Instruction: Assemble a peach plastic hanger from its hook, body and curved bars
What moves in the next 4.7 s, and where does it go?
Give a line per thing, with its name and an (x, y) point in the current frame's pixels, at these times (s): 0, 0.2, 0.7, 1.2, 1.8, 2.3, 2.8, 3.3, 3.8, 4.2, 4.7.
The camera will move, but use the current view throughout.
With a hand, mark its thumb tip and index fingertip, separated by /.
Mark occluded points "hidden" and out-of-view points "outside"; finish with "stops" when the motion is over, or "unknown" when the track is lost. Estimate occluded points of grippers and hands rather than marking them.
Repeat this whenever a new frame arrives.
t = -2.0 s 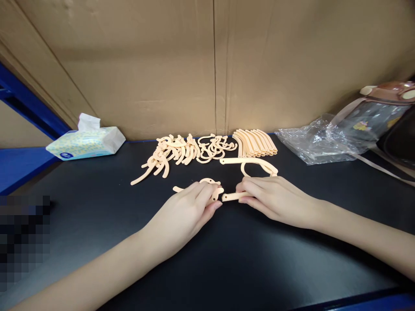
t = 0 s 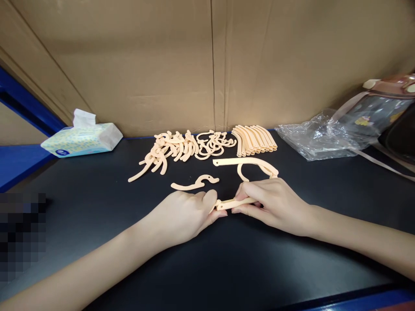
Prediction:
peach hanger body with hook: (261, 172) (260, 173) (261, 175) (261, 173) (260, 208) (261, 193) (260, 200) (257, 199) (251, 209) (236, 244) (235, 241)
peach curved bar with hooked end: (217, 204) (218, 205) hidden hidden (156, 181) (220, 170) (231, 195) (224, 203) (215, 211) (206, 218) (226, 207)
left hand: (223, 209)/(204, 215) (221, 208)/(204, 216) (221, 210)/(205, 214) (213, 212)/(212, 213) (195, 221)/(197, 230) (199, 188)/(216, 192) (217, 207)/(224, 199) (214, 214)/(227, 204) (190, 199)/(224, 200) (206, 204)/(214, 217) (216, 204)/(223, 200)
right hand: (235, 208)/(243, 208) (236, 208)/(242, 208) (237, 208)/(244, 210) (235, 205)/(245, 205) (238, 230)/(253, 198) (240, 207)/(260, 192) (238, 207)/(254, 192) (238, 196)/(250, 188) (241, 204)/(248, 198) (242, 198)/(246, 200) (240, 206)/(249, 209)

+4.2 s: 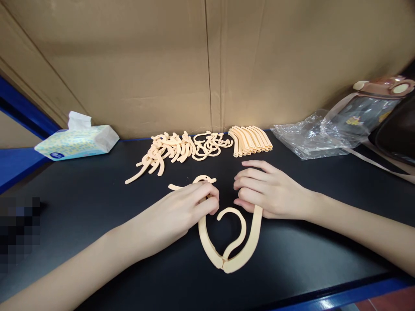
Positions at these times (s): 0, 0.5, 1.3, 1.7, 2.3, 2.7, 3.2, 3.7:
peach hanger body with hook: (232, 242) (231, 240) (209, 203) (210, 198) (209, 198) (218, 203) (205, 185) (211, 188)
peach curved bar with hooked end: (204, 218) (222, 206) (219, 186) (222, 184) (224, 185) hidden hidden hidden
peach curved bar with hooked end: (196, 181) (196, 181) (191, 174) (189, 171) (203, 178) (214, 192) (237, 209) (236, 197)
left hand: (203, 204)/(211, 217) (212, 204)/(220, 199) (196, 186)/(208, 180) (168, 184)/(184, 175) (198, 180)/(204, 170) (217, 199)/(227, 193) (225, 230)/(241, 206) (217, 216)/(227, 212)
right hand: (238, 197)/(242, 199) (236, 205)/(246, 208) (235, 217)/(244, 211) (235, 209)/(226, 206) (235, 215)/(217, 196) (239, 206)/(219, 191) (239, 240)/(227, 191) (237, 203)/(227, 194)

